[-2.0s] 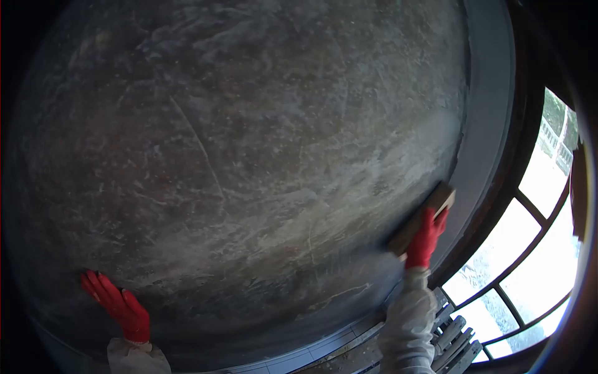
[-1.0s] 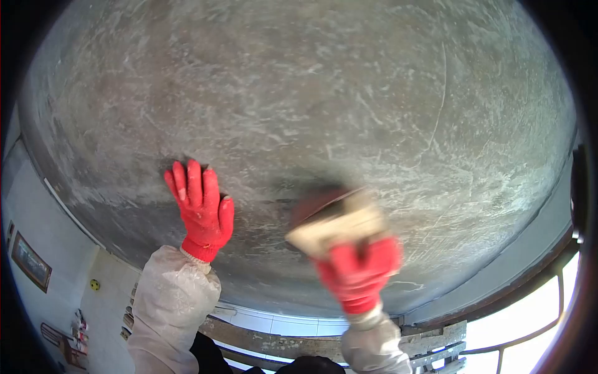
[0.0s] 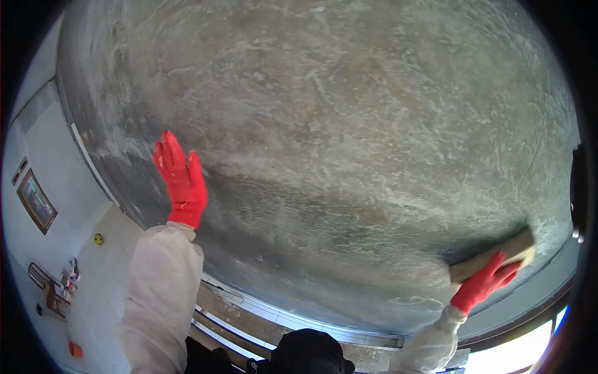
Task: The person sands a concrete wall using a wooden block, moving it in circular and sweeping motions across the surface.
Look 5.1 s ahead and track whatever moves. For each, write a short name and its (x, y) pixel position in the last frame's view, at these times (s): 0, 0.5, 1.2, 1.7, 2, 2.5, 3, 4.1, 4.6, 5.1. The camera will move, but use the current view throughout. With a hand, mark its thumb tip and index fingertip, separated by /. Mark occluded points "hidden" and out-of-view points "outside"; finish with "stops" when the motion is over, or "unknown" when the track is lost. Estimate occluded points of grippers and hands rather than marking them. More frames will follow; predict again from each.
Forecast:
wooden sanding block: (491, 257) (417, 269) (401, 239) (315, 254) (254, 116) (305, 159) (297, 210) (222, 226) (216, 177) (251, 126)
left hand: (195, 151)/(172, 130) (209, 153)/(183, 136) (161, 151)/(142, 150) (140, 156)/(134, 158) (142, 153)/(136, 154) (147, 148)/(140, 147) (118, 159)/(116, 154) (74, 171)/(67, 167) (83, 136)/(72, 136) (66, 172)/(59, 169)
right hand: (497, 251)/(517, 258) (403, 278)/(426, 273) (383, 251)/(402, 240) (311, 263)/(307, 253) (252, 164)/(244, 127) (307, 184)/(292, 139) (294, 232)/(283, 206) (216, 244)/(208, 229) (218, 190)/(204, 169) (253, 149)/(244, 115)

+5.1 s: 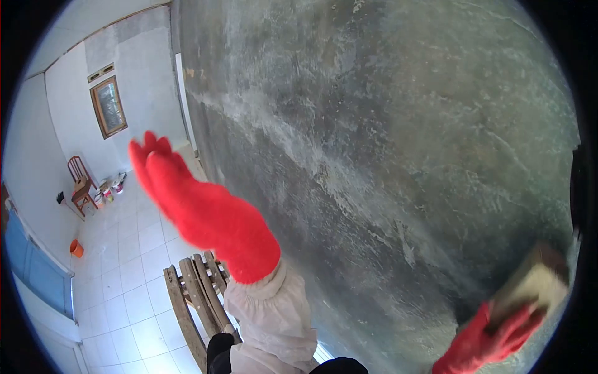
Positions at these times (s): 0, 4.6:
wooden sanding block: (523, 295) (274, 160)
left hand: (161, 158)/(144, 134) (70, 218)/(70, 210)
right hand: (500, 300)/(533, 292) (271, 168)/(268, 155)

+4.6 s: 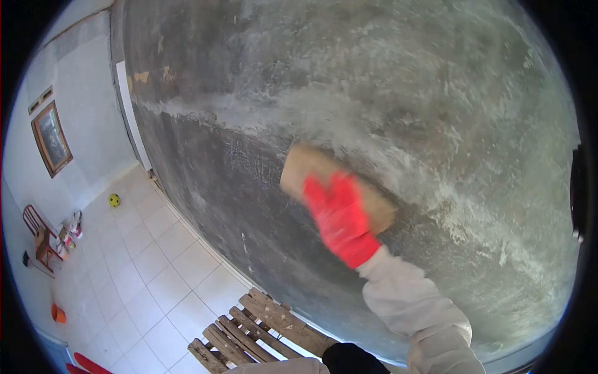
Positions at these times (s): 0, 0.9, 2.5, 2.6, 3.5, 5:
wooden sanding block: (338, 189) (434, 293) (545, 258) (509, 296) (542, 319) hidden
right hand: (334, 200)/(330, 183) (421, 304)/(425, 293) (530, 278)/(546, 261) (499, 301)/(508, 294) unknown

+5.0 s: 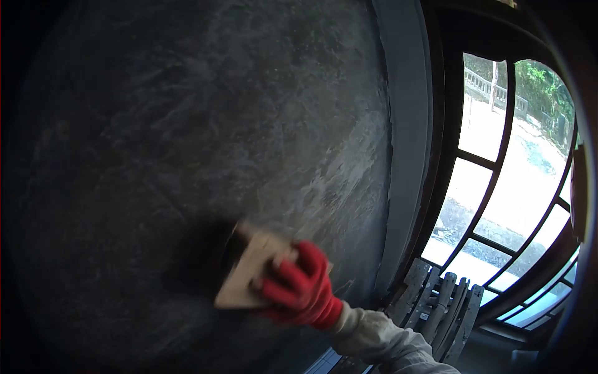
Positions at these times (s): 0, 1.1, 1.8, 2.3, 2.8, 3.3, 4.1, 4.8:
wooden sanding block: (266, 268) (374, 173) (381, 158) (381, 204) (354, 238) (318, 250) (350, 251) (371, 220)
left hand: (127, 373)/(97, 366) (207, 327)/(197, 316) (205, 329)/(178, 322) (203, 330)/(176, 321) (204, 330)/(177, 318) (204, 330)/(175, 320) (185, 332)/(162, 318) (200, 330)/(175, 316)
right hand: (259, 299)/(253, 274) (380, 163)/(395, 148) (370, 160)/(393, 136) (377, 199)/(394, 185) (338, 266)/(359, 238) (308, 279)/(312, 254) (335, 275)/(355, 249) (359, 223)/(384, 203)

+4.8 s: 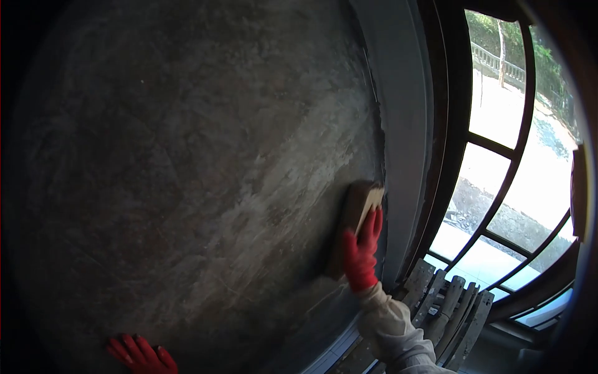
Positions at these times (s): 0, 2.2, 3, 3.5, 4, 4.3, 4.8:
wooden sanding block: (356, 227) hidden (197, 302) (253, 223) (356, 187) (322, 286) (276, 293)
left hand: (158, 347)/(135, 334) (163, 350)/(146, 336) (163, 353)/(145, 344) (160, 352)/(135, 339) (163, 349)/(134, 332) unknown

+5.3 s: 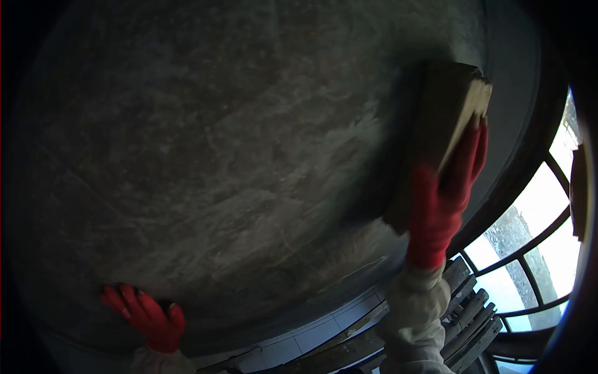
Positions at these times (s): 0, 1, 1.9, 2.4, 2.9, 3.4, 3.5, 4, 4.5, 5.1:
wooden sanding block: (444, 140) (333, 271) (150, 289) (224, 289) (217, 314) (192, 337) (195, 327) (169, 343) (109, 328) (90, 324)
left hand: (168, 302)/(135, 282) (121, 325)/(91, 321) (102, 319)/(80, 317) (97, 321)/(84, 323) (103, 318)/(88, 322) (96, 338)/(88, 337) (96, 344)/(91, 345) (102, 353)/(104, 354) (107, 356)/(110, 357) (109, 361)/(111, 361)
right hand: (407, 171)/(458, 131) (319, 287)/(341, 265) (171, 313)/(157, 307) (220, 287)/(229, 282) (229, 323)/(210, 324) (202, 343)/(185, 341) (209, 332)/(189, 332) (177, 349)/(164, 347) (124, 343)/(110, 330) (108, 334)/(89, 331)

